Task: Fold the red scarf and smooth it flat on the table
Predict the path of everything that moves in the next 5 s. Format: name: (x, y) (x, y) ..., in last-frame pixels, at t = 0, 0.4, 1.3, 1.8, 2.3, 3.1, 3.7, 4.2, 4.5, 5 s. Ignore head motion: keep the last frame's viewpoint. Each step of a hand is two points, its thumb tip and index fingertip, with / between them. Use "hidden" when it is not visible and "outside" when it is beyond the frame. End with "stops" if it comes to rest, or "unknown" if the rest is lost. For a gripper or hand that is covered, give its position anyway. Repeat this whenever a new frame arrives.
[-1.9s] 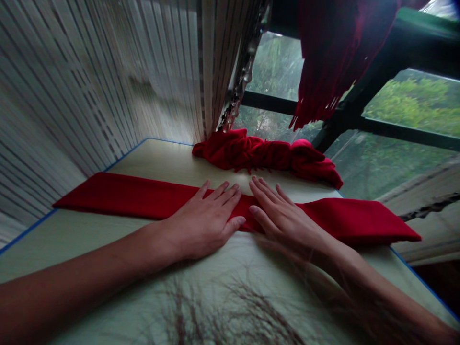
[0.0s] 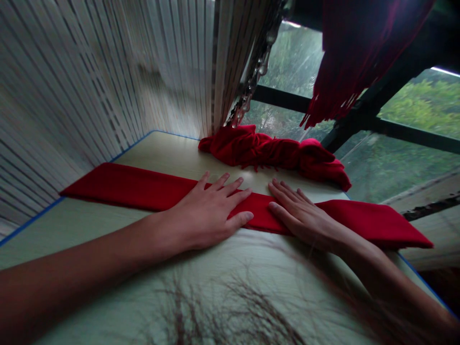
left hand: (252, 216)/(251, 191) (253, 215)/(252, 192) (252, 213)/(249, 187) (249, 214)/(244, 186) (253, 213)/(245, 185) (239, 202)/(239, 183) (235, 200)/(238, 183) (242, 203)/(239, 184) (242, 203)/(239, 184) (245, 205)/(240, 183)
right hand: (268, 206)/(265, 186) (270, 205)/(267, 185) (253, 217)/(248, 188) (253, 214)/(250, 186) (249, 215)/(249, 186) (247, 216)/(241, 187) (245, 223)/(237, 189) (246, 221)/(240, 190) (246, 216)/(240, 185) (256, 205)/(250, 183)

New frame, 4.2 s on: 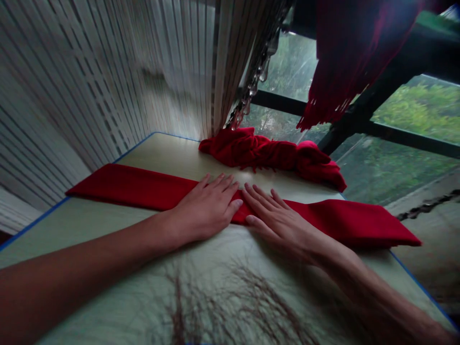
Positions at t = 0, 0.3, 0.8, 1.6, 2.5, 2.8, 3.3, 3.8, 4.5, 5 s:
left hand: (241, 202)/(239, 184) (242, 202)/(239, 184) (244, 205)/(240, 184) (234, 185)/(221, 184) (236, 187)/(225, 191) (235, 188)/(224, 189) (247, 216)/(248, 190) (251, 222)/(246, 190) stops
right hand: (246, 220)/(240, 190) (245, 215)/(239, 186) (255, 205)/(249, 184) (265, 187)/(272, 196) (261, 185)/(274, 203) (263, 185)/(279, 204) (252, 218)/(246, 189) (255, 216)/(253, 184) (255, 216)/(252, 184) (257, 212)/(255, 184)

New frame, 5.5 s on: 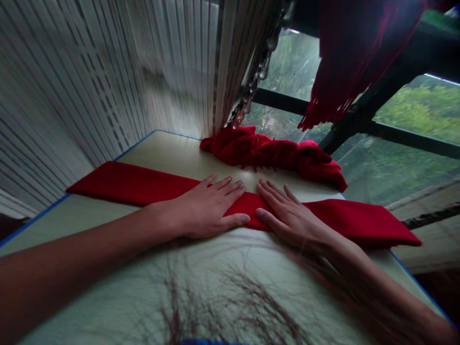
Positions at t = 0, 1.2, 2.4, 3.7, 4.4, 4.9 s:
right hand: (256, 211)/(256, 183) (252, 212)/(251, 182) (261, 197)/(261, 174) (254, 211)/(252, 182) stops

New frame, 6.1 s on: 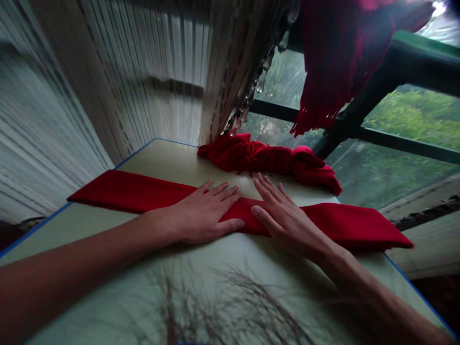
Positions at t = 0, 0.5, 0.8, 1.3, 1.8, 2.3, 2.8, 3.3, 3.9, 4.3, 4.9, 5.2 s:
right hand: (248, 213)/(249, 184) (248, 214)/(247, 184) (246, 216)/(246, 187) (245, 217)/(246, 184) (239, 224)/(239, 192) (242, 215)/(236, 191) (196, 214)/(194, 187) (197, 220)/(198, 185) (231, 209)/(231, 186) (234, 214)/(233, 186) (234, 217)/(235, 189) (235, 210)/(237, 184)

